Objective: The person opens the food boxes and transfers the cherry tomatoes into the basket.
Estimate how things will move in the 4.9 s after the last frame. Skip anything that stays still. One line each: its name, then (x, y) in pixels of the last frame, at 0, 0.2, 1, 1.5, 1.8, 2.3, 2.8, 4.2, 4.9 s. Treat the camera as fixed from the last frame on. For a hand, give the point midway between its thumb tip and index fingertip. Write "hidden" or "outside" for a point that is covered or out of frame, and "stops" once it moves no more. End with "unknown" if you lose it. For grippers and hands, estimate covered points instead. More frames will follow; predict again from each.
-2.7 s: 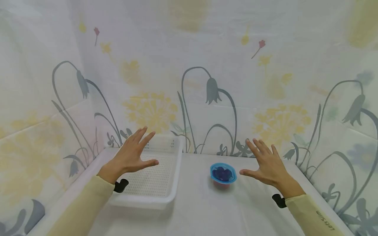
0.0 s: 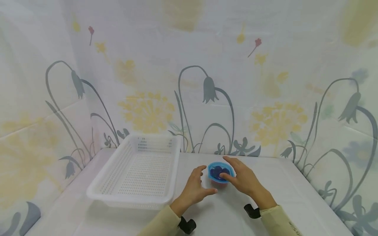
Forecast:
clear round food box: (221, 179) (221, 179) (219, 180) (218, 178) (216, 177) (212, 178) stops
right hand: (223, 165) (223, 166) (221, 167) (220, 170) (218, 171) (214, 175) stops

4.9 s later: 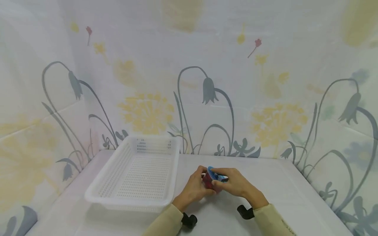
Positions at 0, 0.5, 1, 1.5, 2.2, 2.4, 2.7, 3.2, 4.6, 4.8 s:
blue plastic lid: (216, 174) (216, 174) (215, 174) (215, 175) (216, 174) (214, 175) (215, 174) (214, 175) (232, 168) (234, 169)
right hand: (213, 174) (215, 175) (213, 177) (212, 175) (214, 174) (212, 175) (212, 174) (213, 175) (236, 160) (241, 160)

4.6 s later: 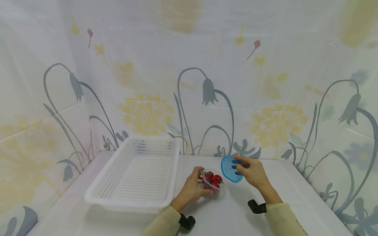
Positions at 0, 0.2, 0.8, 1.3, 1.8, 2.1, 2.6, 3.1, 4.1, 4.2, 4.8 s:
blue plastic lid: (232, 169) (234, 170) (235, 173) (238, 174) (240, 175) stops
left hand: (210, 179) (209, 179) (209, 179) (208, 180) (208, 180) (208, 181) (208, 180) (209, 179) (213, 173) (213, 173) (218, 173)
right hand: (236, 161) (240, 161) (244, 164) (245, 168) (248, 173) (249, 175) (249, 178) (249, 176) (230, 172) (228, 174) (224, 177)

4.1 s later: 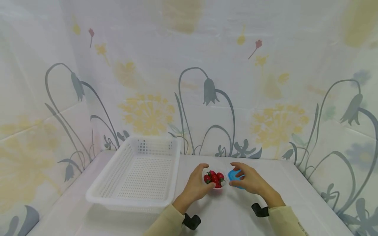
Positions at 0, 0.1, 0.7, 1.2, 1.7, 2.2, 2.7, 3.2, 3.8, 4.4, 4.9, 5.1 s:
red cherry tomato: (215, 178) (215, 178) (215, 178) (215, 178) (215, 178) (215, 178) (216, 178) (216, 177) (216, 177) (209, 165) (179, 151) (169, 150)
left hand: (213, 173) (214, 173) (219, 173) (217, 169) (219, 171) (216, 175) (216, 178) (216, 180) (216, 178) (211, 166) (182, 151) (172, 151)
right hand: (231, 172) (229, 174) (225, 177) (223, 178) stops

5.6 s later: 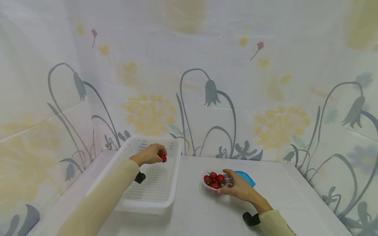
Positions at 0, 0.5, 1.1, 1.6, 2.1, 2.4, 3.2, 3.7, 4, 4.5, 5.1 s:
red cherry tomato: (163, 157) (166, 173) stops
red cherry tomato: (221, 178) (221, 178) (221, 178) (221, 178) (221, 178) (221, 178) (221, 178) (221, 179) (221, 180) (221, 178) (217, 164)
left hand: (166, 158) (164, 166) (167, 162) (190, 158) (209, 164) (216, 169) (221, 177) (223, 180) (224, 182) (224, 179) (220, 165)

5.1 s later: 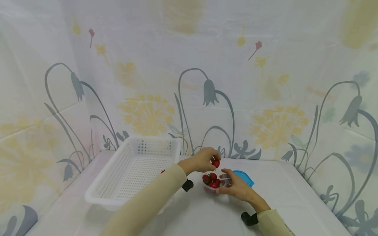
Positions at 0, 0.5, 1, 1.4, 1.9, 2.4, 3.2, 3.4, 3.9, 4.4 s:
red cherry tomato: (216, 163) (197, 155) (170, 154) (162, 161) (158, 168) (158, 170) (161, 172) (161, 172) hidden hidden
left hand: (219, 164) (200, 156) (173, 155) (165, 162) (161, 169) (161, 171) (168, 162) (178, 159) (199, 161) (212, 171)

